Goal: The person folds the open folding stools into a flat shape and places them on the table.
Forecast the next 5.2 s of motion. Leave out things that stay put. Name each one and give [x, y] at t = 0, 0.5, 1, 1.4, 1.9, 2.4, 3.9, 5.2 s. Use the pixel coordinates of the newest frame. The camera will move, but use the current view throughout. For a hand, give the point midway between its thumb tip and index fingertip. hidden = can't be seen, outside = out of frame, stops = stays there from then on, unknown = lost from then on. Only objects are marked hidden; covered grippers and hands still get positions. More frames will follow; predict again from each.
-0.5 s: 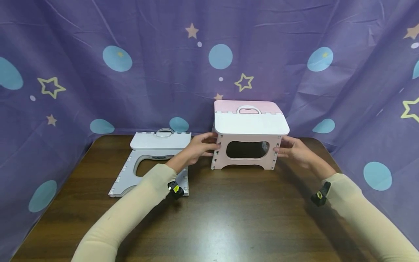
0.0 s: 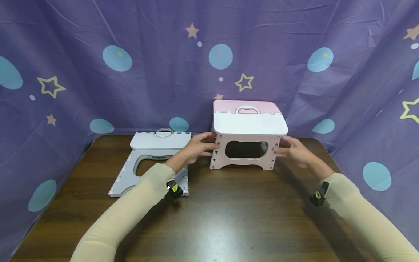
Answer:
pink and white folding stool: [247, 134] [242, 134] [238, 134] stops
left hand: [213, 141] [208, 141] [203, 141] [201, 140] [201, 140] [200, 142] [201, 145] [202, 146]
right hand: [266, 143] [262, 144] [258, 143] [256, 143] stops

